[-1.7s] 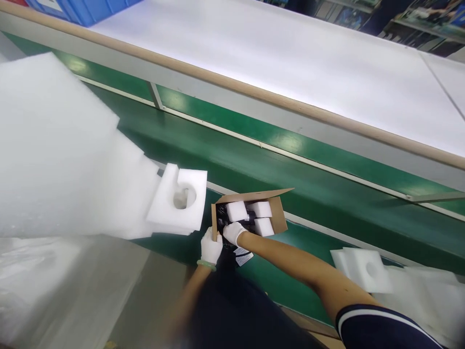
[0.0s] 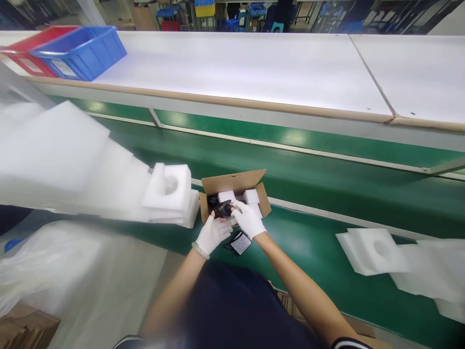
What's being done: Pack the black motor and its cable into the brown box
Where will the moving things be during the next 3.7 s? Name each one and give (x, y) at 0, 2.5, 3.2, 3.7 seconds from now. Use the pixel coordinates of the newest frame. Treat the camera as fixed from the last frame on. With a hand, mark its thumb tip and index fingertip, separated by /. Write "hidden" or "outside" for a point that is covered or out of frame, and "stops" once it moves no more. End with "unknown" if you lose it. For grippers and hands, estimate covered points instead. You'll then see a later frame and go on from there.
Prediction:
left hand: (214, 212)/(226, 221) (207, 194)/(209, 191) (217, 198)/(215, 183) (224, 205)/(221, 203)
right hand: (232, 209)/(228, 205) (219, 213)/(220, 202) (233, 195)/(228, 198) unknown

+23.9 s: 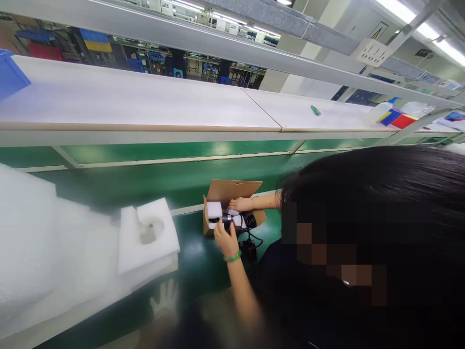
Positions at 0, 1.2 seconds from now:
left hand: (180, 323)/(179, 290) (170, 315)/(173, 283)
right hand: (222, 228)/(212, 223) (258, 256)/(252, 246)

